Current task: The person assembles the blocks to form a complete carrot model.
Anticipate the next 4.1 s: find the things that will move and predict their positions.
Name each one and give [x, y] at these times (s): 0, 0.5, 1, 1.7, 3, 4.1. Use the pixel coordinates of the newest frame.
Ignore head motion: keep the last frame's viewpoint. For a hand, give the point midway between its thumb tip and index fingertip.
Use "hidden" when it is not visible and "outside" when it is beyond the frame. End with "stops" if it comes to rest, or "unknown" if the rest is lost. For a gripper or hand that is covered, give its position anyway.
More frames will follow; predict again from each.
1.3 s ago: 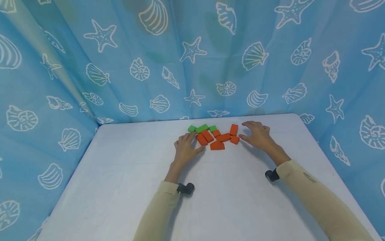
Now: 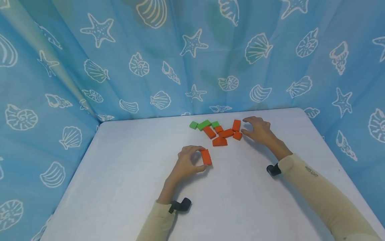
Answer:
orange rectangular block: [206, 157] [205, 164] stops
orange rectangular block: [236, 125] [236, 125] [236, 125] [236, 122] [217, 162] [214, 165]
left hand: [208, 156] [207, 163] stops
right hand: [244, 126] [240, 125] [237, 124] [238, 124] [219, 162] [218, 155]

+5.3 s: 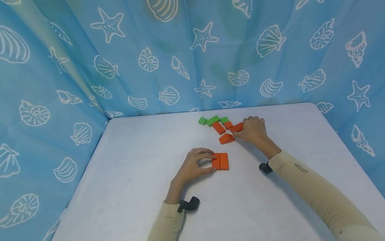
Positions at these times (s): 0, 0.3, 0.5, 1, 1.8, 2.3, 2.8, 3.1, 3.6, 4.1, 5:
orange rectangular block: [237, 128] [240, 128] [241, 131] [240, 142] [234, 159] stops
orange square block: [249, 134] [249, 134] [249, 134] [249, 134] [249, 134] [249, 134] [249, 134] [249, 134] [249, 134] [249, 133] [240, 149]
right hand: [240, 131] [243, 130] [244, 132] [243, 142] [236, 159] [234, 160] [235, 158] [239, 145] [248, 133] [252, 133] [243, 149]

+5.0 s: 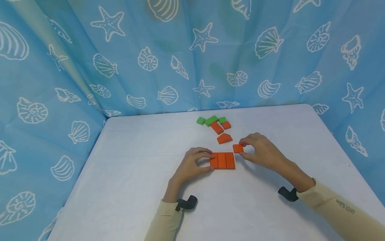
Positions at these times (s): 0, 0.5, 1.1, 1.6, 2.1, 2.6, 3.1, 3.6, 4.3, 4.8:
orange square block: [238, 149] [228, 163] [221, 171] stops
orange square block: [226, 125] [226, 125] [226, 125] [226, 125] [226, 125] [226, 125] [228, 127] [231, 128] [233, 153] [231, 168]
right hand: [241, 148] [230, 162] [224, 170] [222, 171] [230, 140] [231, 124] [232, 129] [234, 129] [237, 153] [234, 167]

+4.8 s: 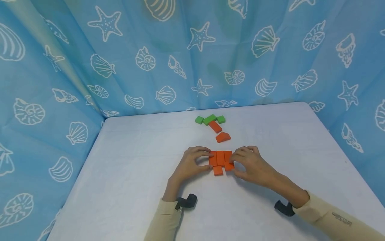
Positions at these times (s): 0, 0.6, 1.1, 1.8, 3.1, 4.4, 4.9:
orange rectangular block: [215, 127] [215, 127] [215, 127] [215, 127] [215, 126] [226, 146] [226, 167]
right hand: [233, 166] [230, 168] [230, 169] [230, 155] [220, 129] [233, 147] [233, 166]

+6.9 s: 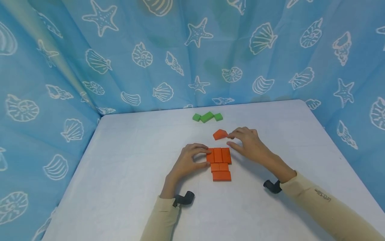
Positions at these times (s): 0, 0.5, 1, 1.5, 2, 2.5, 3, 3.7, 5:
orange triangular block: [220, 135] [218, 135] [225, 135] [228, 148] [228, 166] [224, 179] [223, 183] stops
right hand: [229, 142] [222, 134] [226, 136] [230, 148] [229, 167] [225, 179] [225, 182] [224, 182] [216, 120]

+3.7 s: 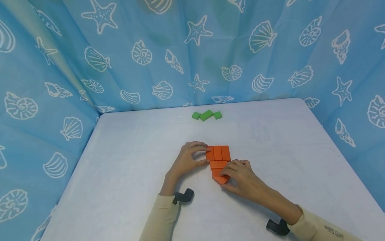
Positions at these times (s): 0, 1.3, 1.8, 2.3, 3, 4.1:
green rectangular block: [206, 115] [206, 115] [206, 116] [209, 121] [214, 136] [216, 142]
right hand: [223, 180] [215, 118] [210, 116] [214, 121] [219, 136] [220, 137]

